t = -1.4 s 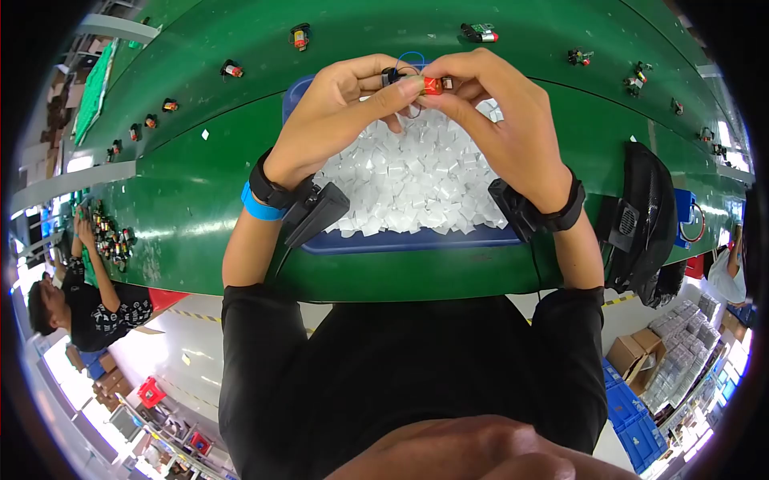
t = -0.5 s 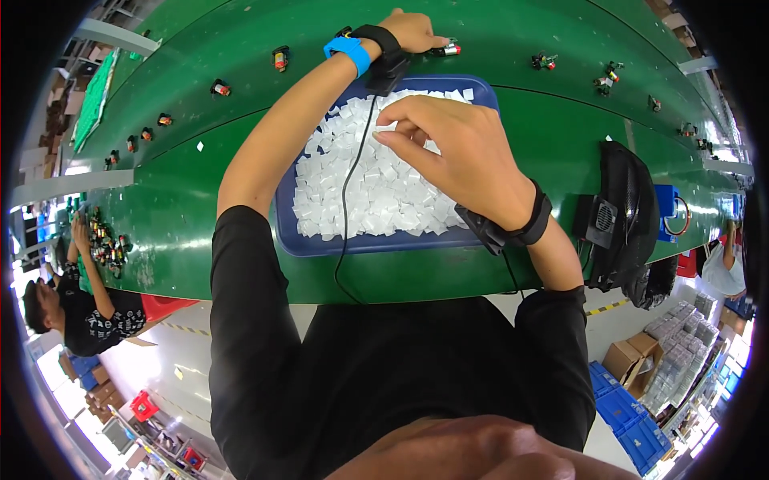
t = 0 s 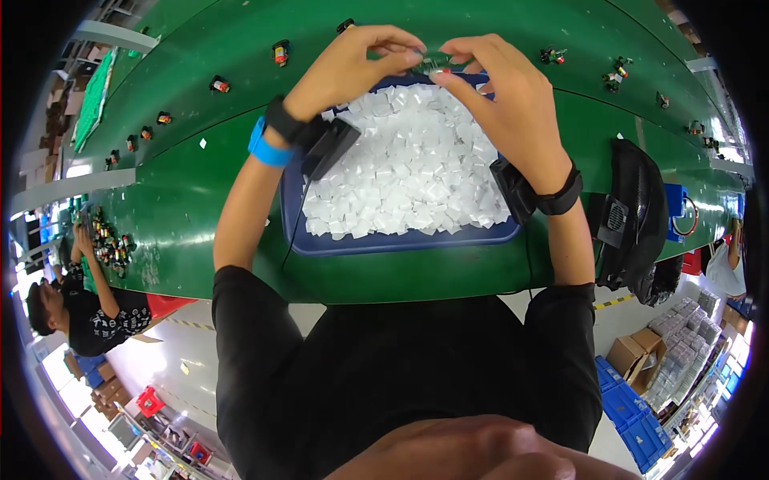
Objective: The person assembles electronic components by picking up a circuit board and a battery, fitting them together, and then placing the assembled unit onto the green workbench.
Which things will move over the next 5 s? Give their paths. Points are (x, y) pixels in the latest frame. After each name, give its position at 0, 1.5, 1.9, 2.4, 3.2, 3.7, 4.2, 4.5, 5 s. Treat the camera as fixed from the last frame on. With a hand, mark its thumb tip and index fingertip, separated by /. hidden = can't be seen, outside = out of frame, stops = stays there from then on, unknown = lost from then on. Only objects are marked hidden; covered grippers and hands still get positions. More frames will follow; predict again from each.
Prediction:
battery and circuit board unit: (434, 66) (402, 88) (393, 87) (399, 85) (405, 91) (394, 80) (412, 95) (408, 109) (404, 111)
left hand: (418, 63)/(415, 53) (396, 106)/(396, 82) (394, 120)/(388, 88) (399, 115)/(392, 88) (415, 131)/(398, 93) (403, 110)/(387, 79) (413, 116)/(396, 87) (403, 118)/(390, 100) (401, 123)/(395, 96)
right hand: (442, 72)/(452, 60) (433, 109)/(432, 104) (428, 105)/(426, 85) (427, 109)/(428, 91) (425, 102)/(431, 95) (453, 77)/(448, 63) (434, 104)/(430, 79) (429, 120)/(426, 96) (431, 120)/(423, 102)

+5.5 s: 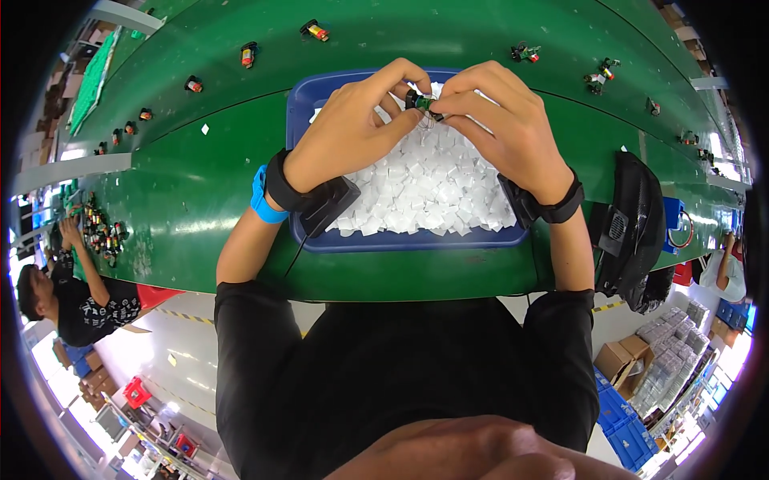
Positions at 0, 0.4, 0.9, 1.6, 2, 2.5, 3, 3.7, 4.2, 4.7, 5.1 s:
battery and circuit board unit: (423, 104) (420, 111) (406, 118) (414, 97) (421, 103) (421, 73) (431, 85) (433, 81) (433, 98) (437, 112) (427, 106)
left hand: (419, 119)/(420, 92) (429, 128)/(425, 111) (412, 71)/(420, 122) (415, 109)/(425, 91) (427, 125)/(433, 93) (420, 92)/(425, 55) (429, 103)/(429, 64) (427, 91)/(439, 76) (422, 87)/(440, 107) (426, 94)/(445, 118) (421, 83)/(432, 122)
right hand: (451, 120)/(447, 106) (451, 116)/(445, 107) (441, 128)/(435, 112) (449, 113)/(439, 97) (455, 105)/(442, 95) (451, 109)/(464, 80) (450, 104)/(465, 71) (446, 108)/(460, 65) (444, 118)/(444, 77) (446, 126)/(453, 93) (435, 131)/(440, 95)

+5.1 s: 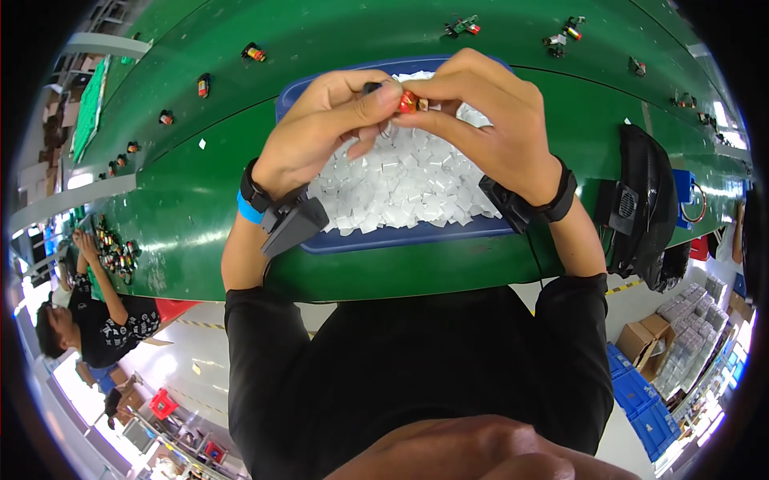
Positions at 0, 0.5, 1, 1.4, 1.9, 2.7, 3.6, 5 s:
battery and circuit board unit: (399, 101) (375, 63) (359, 40) (349, 27) stops
battery and circuit board unit: (463, 26) (463, 26) (443, 38) (427, 78) (426, 77) (416, 66) (419, 74) (409, 74)
left hand: (386, 78)/(409, 116) (422, 7)/outside (424, 34)/(415, 22) (413, 72)/(409, 57) (355, 262)/(317, 250) (331, 198)/(353, 195) (389, 58)/(404, 77) (412, 101)/(399, 77)
right hand: (412, 125)/(408, 87) (395, 140)/(387, 100) (450, 63)/(457, 36) (437, 79)/(444, 67) (443, 80)/(452, 73) (416, 79)/(448, 82) (461, 111)/(454, 94) (467, 83)/(464, 71)

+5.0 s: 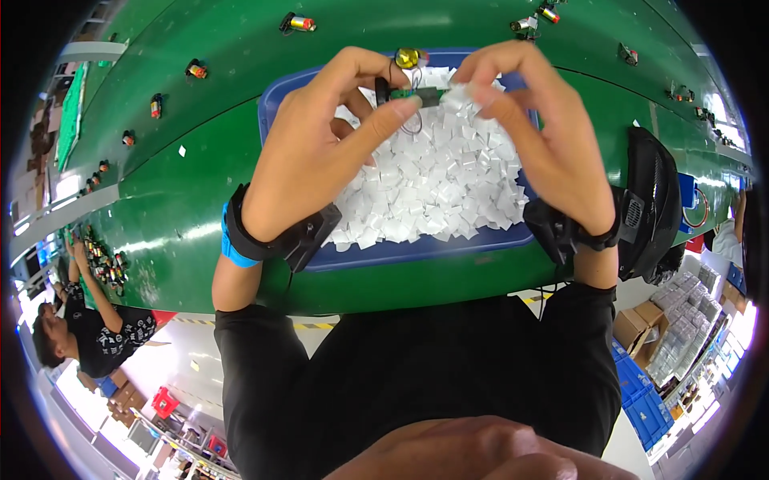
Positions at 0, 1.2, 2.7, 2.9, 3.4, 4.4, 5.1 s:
battery and circuit board unit: (408, 82) (420, 119) (431, 111) (422, 115) (363, 18) (309, 31) (309, 31)
battery and circuit board unit: (524, 26) (524, 26) (524, 26) (524, 26) (524, 26) (429, 130) (409, 84)
left hand: (412, 115)/(396, 85) (412, 134)/(414, 83) (419, 132)/(416, 82) (421, 126)/(420, 81) (384, 19)/(370, 31) (424, 102)/(414, 96) (402, 97)/(409, 94)
right hand: (477, 95)/(473, 80) (460, 140)/(452, 115) (450, 130)/(435, 109) (438, 139)/(423, 120) (428, 143)/(452, 141) (449, 99)/(463, 86) (454, 115)/(457, 86)

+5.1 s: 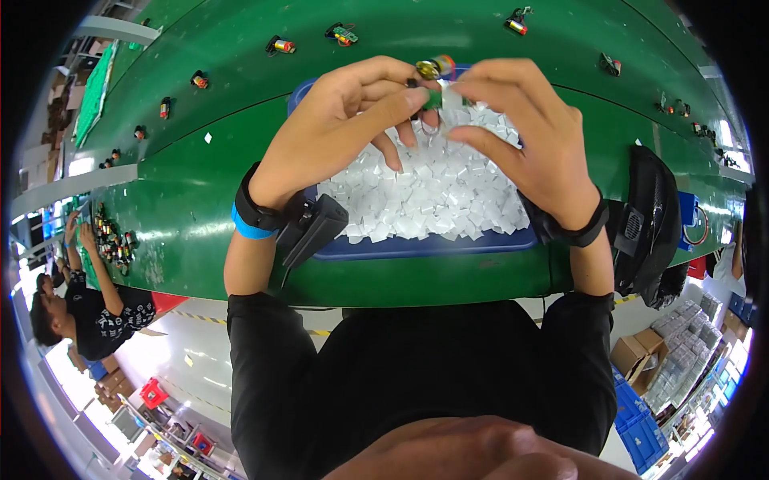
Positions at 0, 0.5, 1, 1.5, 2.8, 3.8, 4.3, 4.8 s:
battery and circuit board unit: (431, 83) (447, 96) (437, 76) (451, 110) (441, 110) (454, 114) (437, 88) (435, 107)
left hand: (423, 97)/(428, 97) (433, 110)/(438, 85) (422, 97)/(426, 73) (425, 108)/(430, 79) (451, 133)/(450, 99) (446, 141)/(448, 92) (430, 99)/(439, 73) (440, 117)/(439, 101)
right hand: (466, 118)/(469, 91) (469, 107)/(475, 87) (482, 111)/(479, 87) (473, 124)/(468, 104) (479, 118)/(470, 108) (471, 134)/(459, 122) (472, 117)/(474, 81) (460, 127)/(456, 95)

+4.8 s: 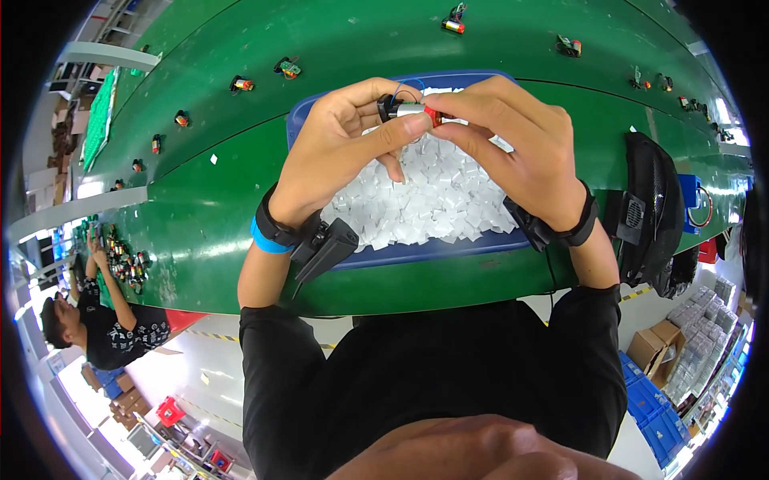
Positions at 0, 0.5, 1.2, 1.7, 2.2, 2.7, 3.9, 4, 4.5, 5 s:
battery and circuit board unit: (415, 112) (382, 74) hidden hidden (312, 54) stops
battery and circuit board unit: (454, 20) (454, 20) (437, 23) (433, 23) (438, 73) (429, 105) (439, 109) (438, 109) (426, 135) (422, 155)
left hand: (423, 120)/(424, 107) (394, 80)/(393, 70) outside (412, 32)/(423, 37) (404, 102)/(401, 68) (418, 146)/(418, 103) (429, 147)/(415, 109) (429, 147)/(421, 108) (410, 138)/(404, 118) (407, 166)/(403, 136)
right hand: (445, 129)/(435, 98) (439, 135)/(430, 98) (429, 171)/(434, 158) (437, 109)/(435, 87) (449, 114)/(458, 121) (465, 128)/(471, 131) (459, 106)/(450, 81) (462, 105)/(451, 78) (451, 151)/(432, 120) (459, 162)/(443, 142)

